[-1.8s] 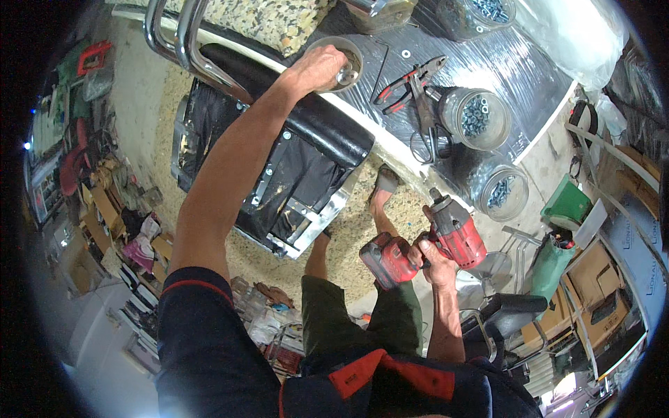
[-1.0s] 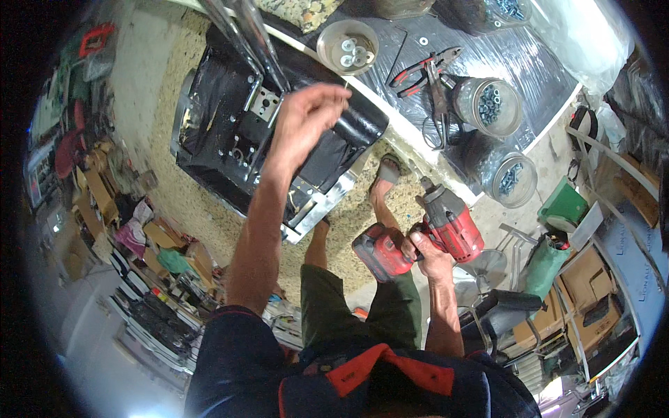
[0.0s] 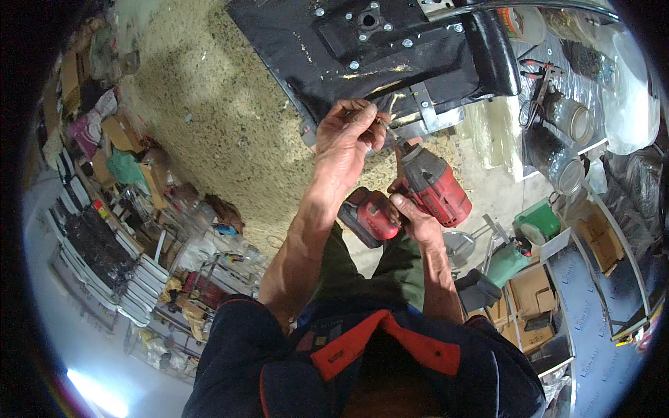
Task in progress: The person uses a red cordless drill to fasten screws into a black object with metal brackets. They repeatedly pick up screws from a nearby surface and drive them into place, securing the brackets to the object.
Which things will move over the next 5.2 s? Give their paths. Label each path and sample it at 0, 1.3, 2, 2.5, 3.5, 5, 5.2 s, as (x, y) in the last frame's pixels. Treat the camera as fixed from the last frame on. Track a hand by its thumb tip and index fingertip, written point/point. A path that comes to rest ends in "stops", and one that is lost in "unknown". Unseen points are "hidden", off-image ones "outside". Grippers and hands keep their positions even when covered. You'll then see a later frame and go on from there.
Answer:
red cordless drill: (429, 191) (408, 195) (395, 205) (388, 193) (382, 187) (367, 170) (373, 170)
flat metal washer: (377, 120) (324, 118) (363, 146) (360, 142) (364, 138) (356, 127) (356, 127)
small metal screw: (384, 123) hidden (369, 149) (367, 145) (366, 140) (353, 131) (355, 131)
left hand: (369, 109)/(369, 106) (314, 113)/(314, 91) (362, 144)/(367, 143) (354, 140)/(364, 143) (365, 139)/(370, 139) (374, 165)/(367, 157) (379, 167)/(370, 156)
right hand: (393, 196)/(393, 192) (375, 205)/(378, 195) (381, 216)/(387, 202) (369, 201)/(382, 183) (369, 200)/(376, 197) (358, 185)/(372, 175) (361, 186)/(375, 175)

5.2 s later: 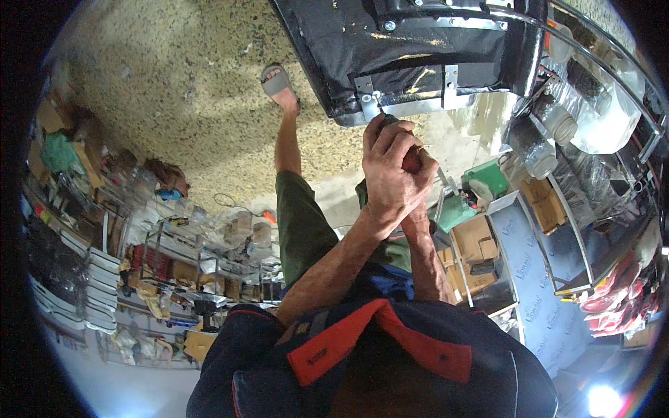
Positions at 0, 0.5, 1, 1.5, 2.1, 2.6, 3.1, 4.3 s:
red cordless drill: (406, 154) (405, 148) (404, 145) (402, 142) (404, 141) (405, 139) (407, 138) (411, 136)
left hand: (421, 155)/(417, 144) (420, 147)/(414, 139) (417, 144)/(414, 138) (413, 137)/(409, 131) (415, 138)/(408, 128) (418, 135)/(408, 128) (421, 135)/(411, 127) (425, 133)/(413, 122)
right hand: (384, 165)/(397, 153) (385, 165)/(397, 153) (386, 163)/(398, 151) (387, 158)/(397, 148) (395, 156)/(404, 149) (396, 155)/(405, 145) (398, 155)/(407, 142) (398, 150)/(411, 134)

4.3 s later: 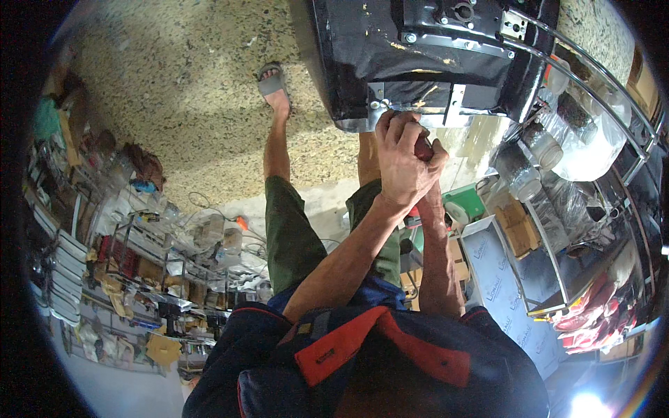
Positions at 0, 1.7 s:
left hand: (434, 144)/(425, 132) (361, 118)/(361, 113)

